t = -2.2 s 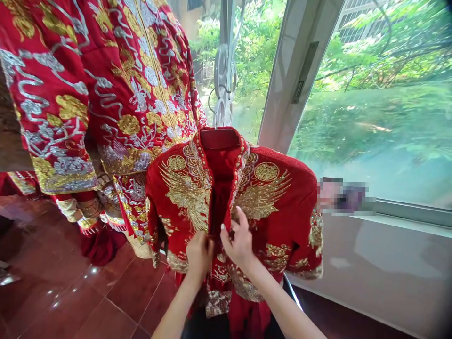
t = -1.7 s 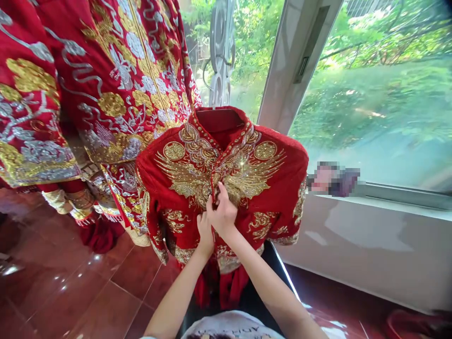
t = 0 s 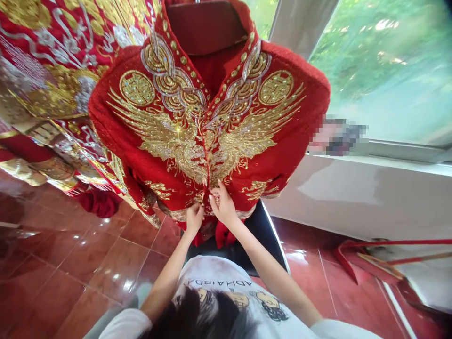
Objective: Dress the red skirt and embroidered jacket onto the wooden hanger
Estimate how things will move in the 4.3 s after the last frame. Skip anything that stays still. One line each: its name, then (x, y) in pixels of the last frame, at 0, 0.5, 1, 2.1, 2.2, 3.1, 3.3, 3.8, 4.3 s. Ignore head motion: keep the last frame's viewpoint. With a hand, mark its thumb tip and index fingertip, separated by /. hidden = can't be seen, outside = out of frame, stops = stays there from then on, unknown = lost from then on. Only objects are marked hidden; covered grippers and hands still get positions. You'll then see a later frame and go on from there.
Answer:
left hand: (204, 205)/(203, 212) (193, 223)/(191, 222) unknown
right hand: (211, 197)/(214, 182) (233, 220)/(240, 213) (218, 224)/(219, 220) (216, 228)/(217, 222) (216, 228)/(217, 223) (214, 225)/(215, 220) (212, 223)/(214, 221) (211, 221)/(213, 220) (209, 232)/(211, 241)

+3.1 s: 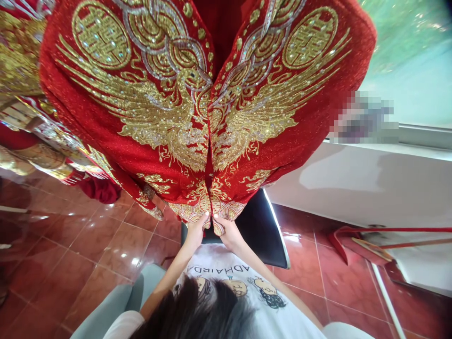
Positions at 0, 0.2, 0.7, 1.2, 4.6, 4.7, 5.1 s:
red jacket with gold phoenix embroidery: (210, 132) (210, 136) (211, 139) (211, 138) hidden (200, 150) (203, 149)
right hand: (213, 216)/(215, 210) (212, 214)/(214, 212) (211, 212)/(212, 211) (208, 222)/(211, 231) (383, 2)/outside (341, 32)/outside outside/(344, 44)

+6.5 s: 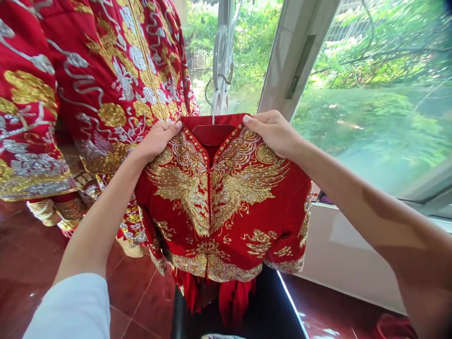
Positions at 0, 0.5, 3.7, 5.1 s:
red pleated skirt: (222, 299) (222, 299) (224, 236) (228, 241)
left hand: (185, 122)/(179, 141) (195, 202)/(198, 198) (212, 211)/(210, 212) (213, 229)/(211, 229)
right hand: (241, 118)/(261, 133) (211, 193)/(214, 194) (271, 247)/(282, 260) (279, 295)/(272, 288)

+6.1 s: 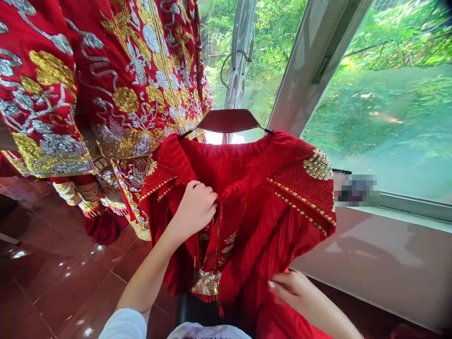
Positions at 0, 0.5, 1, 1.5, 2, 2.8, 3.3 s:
left hand: (213, 202)/(213, 205) (207, 210)/(211, 215) (211, 205)/(218, 207) (208, 205)/(213, 216) (196, 210)/(205, 199) (154, 163)/(149, 142) unknown
right hand: (253, 284)/(258, 298) (214, 212)/(211, 219) (218, 220)/(217, 231) (216, 214)/(216, 225) (222, 257)/(228, 270) (309, 161)/(303, 151) unknown

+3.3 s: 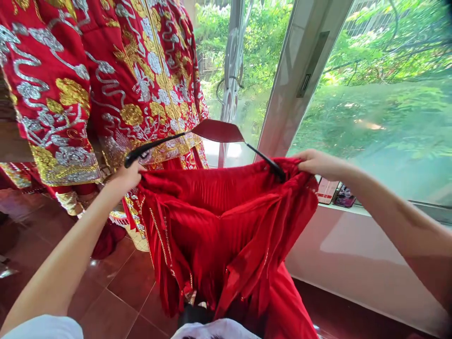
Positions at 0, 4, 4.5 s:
red pleated skirt: hidden (241, 235) (231, 232)
dark wooden hanger: (218, 131) (224, 131) (227, 131)

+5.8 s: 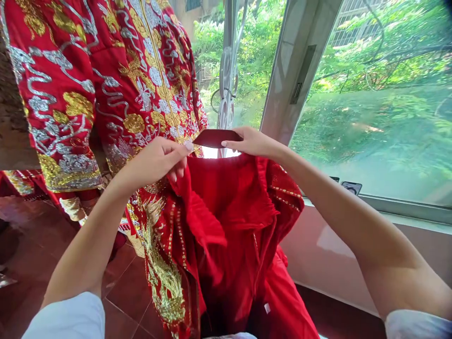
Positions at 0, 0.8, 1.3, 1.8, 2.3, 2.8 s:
red pleated skirt: (226, 245) (230, 233) (230, 233) (233, 225) (232, 233) (229, 228)
left hand: (190, 145)/(184, 163) (176, 136)/(178, 153) unknown
right hand: (222, 145)/(232, 149) (266, 144)/(261, 149) (262, 152)/(259, 147) (228, 249)/(222, 244) (219, 255)/(220, 257) (219, 258)/(223, 266)

